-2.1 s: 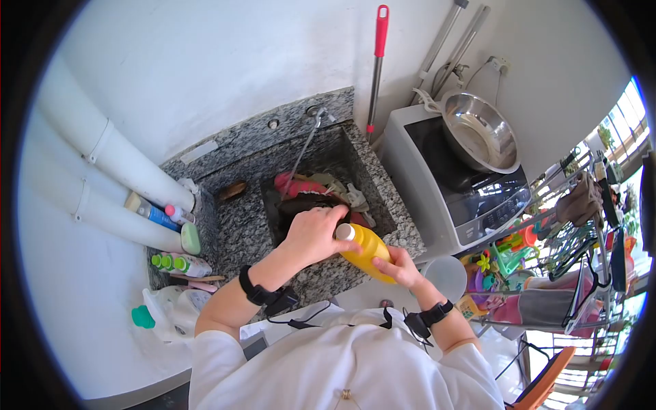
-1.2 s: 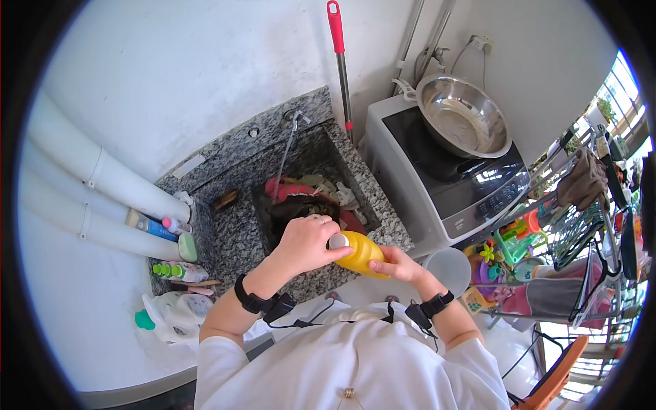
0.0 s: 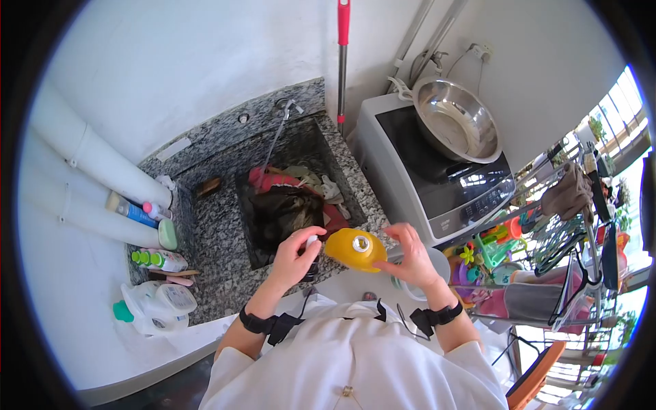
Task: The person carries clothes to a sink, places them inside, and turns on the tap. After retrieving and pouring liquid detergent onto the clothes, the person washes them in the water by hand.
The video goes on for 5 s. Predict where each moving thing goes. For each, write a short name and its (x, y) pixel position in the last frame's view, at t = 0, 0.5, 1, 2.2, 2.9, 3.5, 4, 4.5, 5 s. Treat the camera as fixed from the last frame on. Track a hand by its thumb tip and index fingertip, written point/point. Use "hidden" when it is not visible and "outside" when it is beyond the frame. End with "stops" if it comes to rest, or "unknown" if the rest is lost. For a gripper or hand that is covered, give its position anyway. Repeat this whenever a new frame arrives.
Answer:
yellow detergent bottle: (355, 250) (333, 240) (302, 216) (314, 219) (314, 222) (317, 217) (289, 285) (284, 289) (315, 217)
black bottle cap: (311, 270) (240, 291) (223, 308) (235, 301) (235, 303) (240, 298) (248, 292) (246, 291) (237, 292)
small white bottle stopper: (312, 241) (227, 269) (212, 287) (226, 278) (227, 280) (233, 274) (244, 268) (241, 267) (230, 270)
left hand: (317, 244)/(322, 233) (230, 265)/(233, 256) (212, 283)/(215, 274) (229, 275)/(232, 266) (229, 278)/(232, 268) (235, 272)/(240, 264) (247, 267)/(252, 259) (243, 266)/(248, 257) (233, 267)/(237, 259)
right hand: (378, 264)/(384, 238) (345, 246)/(350, 236) (300, 216)/(318, 205) (316, 215)/(331, 208) (309, 218)/(327, 209) (325, 222)/(335, 212) (318, 327)/(324, 268) (312, 325)/(317, 270) (318, 225)/(337, 212)

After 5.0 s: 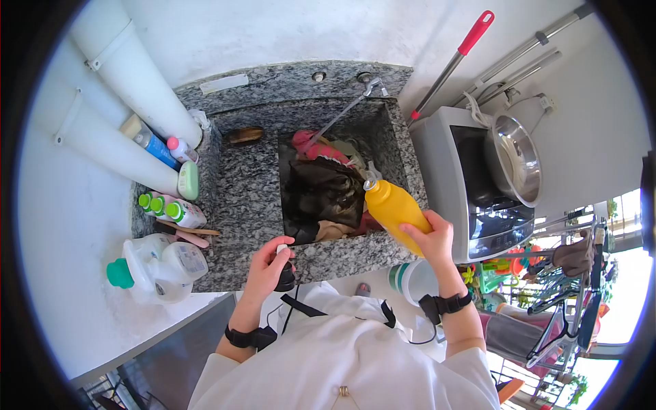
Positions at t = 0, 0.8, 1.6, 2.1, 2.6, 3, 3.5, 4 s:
yellow detergent bottle: (397, 214) (392, 211) (414, 219) (429, 243) (447, 256) (450, 255) stops
black bottle cap: (285, 277) (291, 276) (328, 244) hidden hidden hidden (462, 251) hidden
small white bottle stopper: (281, 249) (289, 248) (337, 210) (454, 223) (457, 243) (463, 248) (469, 250) (469, 248)
left hand: (287, 247)/(291, 238) (294, 247)/(300, 238) (343, 217)/(343, 200) (456, 233)/(459, 212) (458, 250)/(464, 235) (458, 254)/(472, 241) (463, 257)/(477, 246) (466, 254)/(476, 244)
right hand: (401, 225)/(418, 216) (387, 216)/(408, 212) (423, 224)/(423, 219) (432, 255)/(430, 241) (436, 267)/(433, 251) (436, 269)/(430, 255) stops

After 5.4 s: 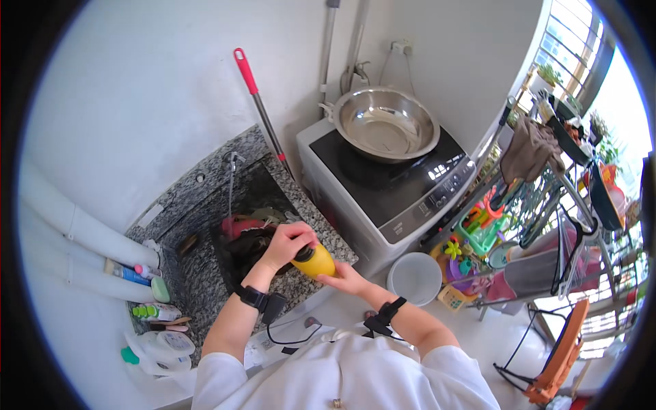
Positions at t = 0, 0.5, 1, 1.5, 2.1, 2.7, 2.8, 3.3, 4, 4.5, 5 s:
yellow detergent bottle: (316, 262) (301, 269) (299, 275) (301, 267) (311, 269) (312, 247) (319, 253) (393, 314) (482, 328) (500, 307) (486, 315)
black bottle cap: (304, 252) (291, 254) (292, 248) (292, 243) (299, 248) (338, 227) (344, 233) (396, 295) (486, 314) (509, 297) (498, 302)
left hand: (314, 233)/(313, 235) (318, 235)/(318, 229) (312, 234)/(307, 237) (314, 226)/(312, 236) (323, 246)/(323, 242) (242, 282)/(245, 279) (242, 286)/(245, 284) (278, 301)/(281, 300) (403, 372)/(402, 368) (422, 371)/(421, 366) (417, 362)/(416, 355)
right hand: (319, 277)/(317, 267) (320, 274)/(319, 266) (321, 273)/(321, 268) (316, 274)/(318, 266) (324, 274)/(330, 271) (342, 255)/(341, 251) (348, 262)/(348, 258) (403, 317)/(404, 318) (470, 332)/(470, 334) (492, 311)/(492, 312) (484, 319)/(483, 318)

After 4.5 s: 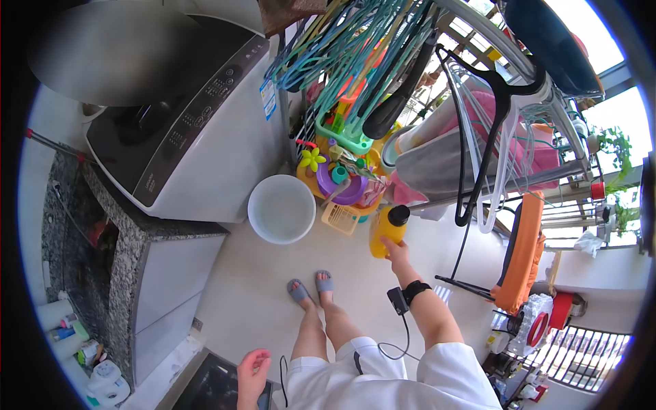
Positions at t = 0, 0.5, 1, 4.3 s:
yellow detergent bottle: (387, 233) (366, 250) (369, 275) (489, 212)
black bottle cap: (399, 215) (381, 226) (381, 255) (491, 205)
left hand: (267, 358)/(265, 350) (260, 344)/(257, 335) (259, 337)/(255, 326) unknown
right hand: (382, 236)/(387, 235) (370, 251)/(374, 247) (370, 279)/(374, 276) unknown

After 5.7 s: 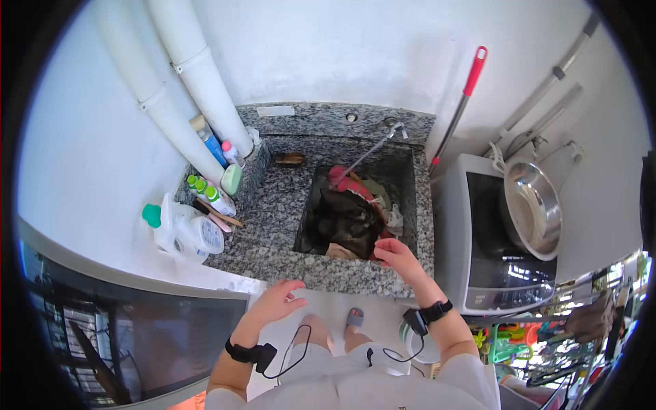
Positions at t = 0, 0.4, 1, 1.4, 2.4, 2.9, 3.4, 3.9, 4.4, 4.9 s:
bundle of wet clothes: (351, 215) (346, 202) (347, 201) (346, 194) (348, 202) (345, 203) (347, 169) (347, 199) (346, 200) (339, 172)
left hand: (306, 301)/(303, 284) (338, 201)/(319, 203) (339, 190)/(327, 198) (338, 185)/(325, 186) (350, 234)/(329, 216) (338, 230)/(333, 225) (340, 207)/(347, 201) (344, 231)/(334, 200) (348, 227)/(330, 202) (344, 217)/(352, 189)
right hand: (377, 248)/(377, 242) (366, 193)/(384, 200) (348, 204)/(363, 190) (352, 193)/(355, 197) (356, 220)/(351, 190) (343, 209)/(341, 196) (366, 179)/(365, 173) (359, 225)/(356, 193) (354, 207)/(351, 190) (355, 178)/(352, 173)

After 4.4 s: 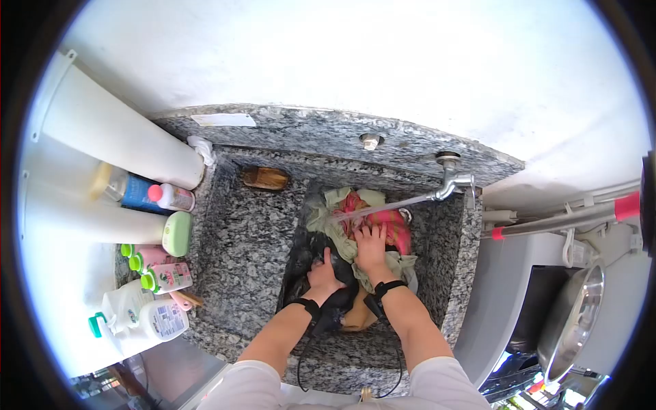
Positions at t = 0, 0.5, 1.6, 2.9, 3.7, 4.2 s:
bundle of wet clothes: (348, 254) (337, 273) (346, 255) (351, 257) (330, 286) (350, 264)
left hand: (347, 287)/(325, 245) (339, 345)/(356, 315) (337, 259)/(330, 240) (335, 258)/(338, 223) (313, 327)/(305, 296) (338, 286)/(339, 239)
right hand: (359, 253)/(358, 228) (366, 256)/(361, 235) (356, 250)/(356, 229) (346, 268)/(372, 230) (380, 275)/(396, 260) (351, 271)/(366, 224)

